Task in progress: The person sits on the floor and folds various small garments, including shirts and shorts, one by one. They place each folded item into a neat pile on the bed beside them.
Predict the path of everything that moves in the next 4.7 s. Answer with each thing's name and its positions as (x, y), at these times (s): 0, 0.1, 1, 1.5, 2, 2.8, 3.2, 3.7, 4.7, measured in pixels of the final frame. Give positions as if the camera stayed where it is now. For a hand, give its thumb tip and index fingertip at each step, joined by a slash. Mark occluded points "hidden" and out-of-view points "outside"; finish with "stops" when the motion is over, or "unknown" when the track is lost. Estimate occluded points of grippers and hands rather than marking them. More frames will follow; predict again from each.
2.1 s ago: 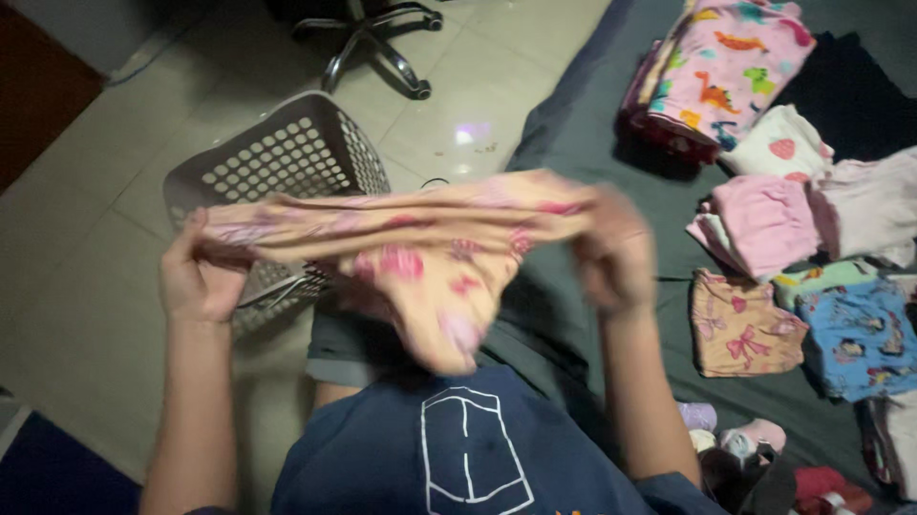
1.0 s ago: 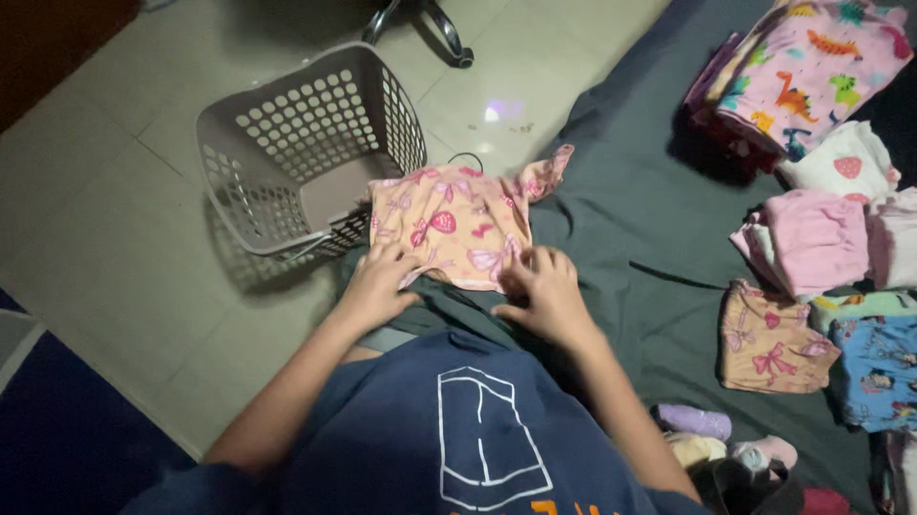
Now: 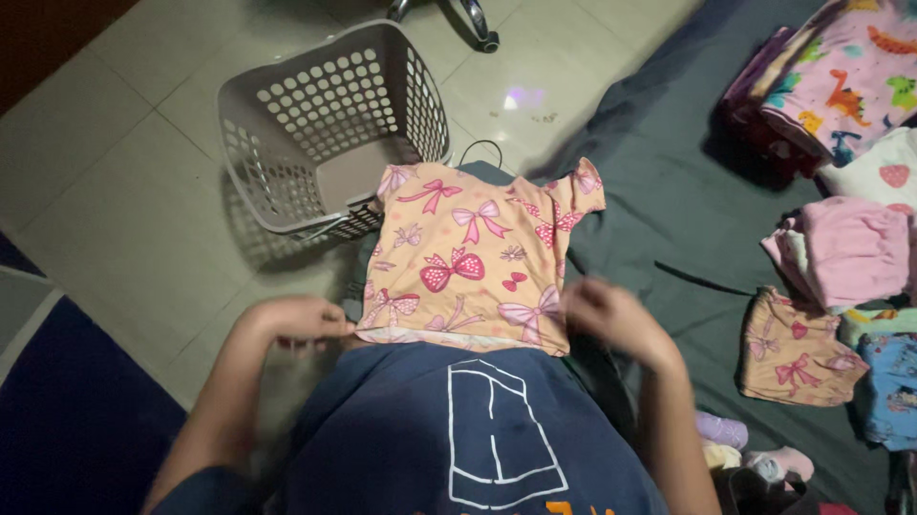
peach bow-print shirt: (466, 260) (469, 263) (469, 265) (477, 268) (468, 270) (473, 265) (462, 261) (479, 254) (674, 235)
peach bow-print shorts: (795, 353) (795, 353) (795, 353) (795, 353) (795, 353) (795, 353) (795, 353) (795, 353) (815, 333)
left hand: (352, 329)/(338, 333) (380, 265)/(370, 280) (371, 283)/(360, 257) (377, 238)/(383, 239) (359, 228)/(345, 227) (366, 232)/(367, 227) (394, 258)/(393, 248) (425, 219)/(414, 208) (622, 202)/(648, 184)
right hand: (565, 298)/(565, 299) (557, 251)/(566, 253) (571, 325)/(579, 330) (578, 263)/(587, 264) (592, 262)/(603, 259) (591, 255)/(596, 244) (513, 268)/(519, 253) (553, 252)/(572, 257) (801, 338)/(832, 367)

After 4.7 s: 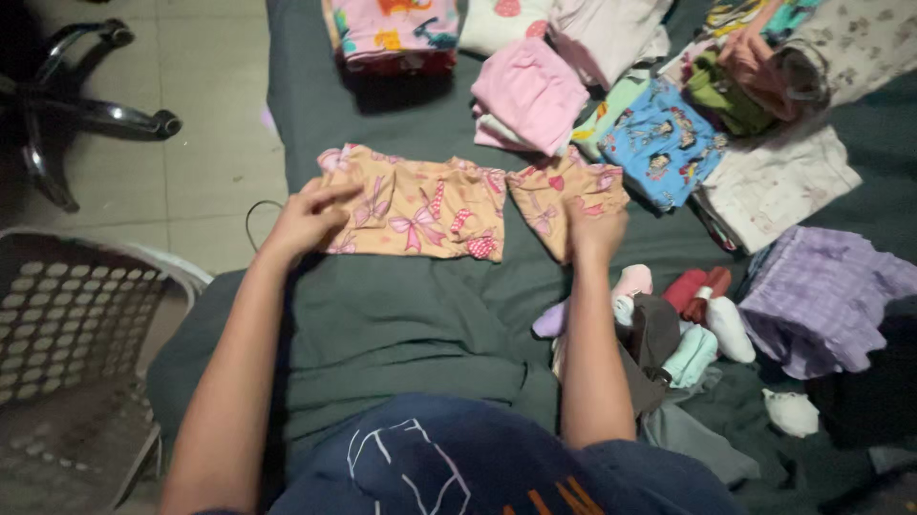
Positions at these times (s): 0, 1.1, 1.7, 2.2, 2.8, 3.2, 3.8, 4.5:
peach bow-print shirt: (413, 207) (405, 188) (462, 211) (442, 182) outside outside hidden hidden
small red and pink patterned garment: (180, 324) (180, 324) (180, 324) (180, 324) (180, 324) (180, 324) (180, 324) (213, 297)
left hand: (345, 219)/(355, 185) (392, 215)/(383, 166) (435, 210)/(417, 185) (446, 146)/(427, 134) outside (316, 58)/(273, 31) (217, 347)/(217, 343) (241, 283)/(247, 274)
right hand: (574, 200)/(610, 202) (409, 230)/(413, 198) (471, 203)/(484, 161) (472, 149)/(479, 119) outside outside (163, 267)/(130, 233) (155, 271)/(136, 248)

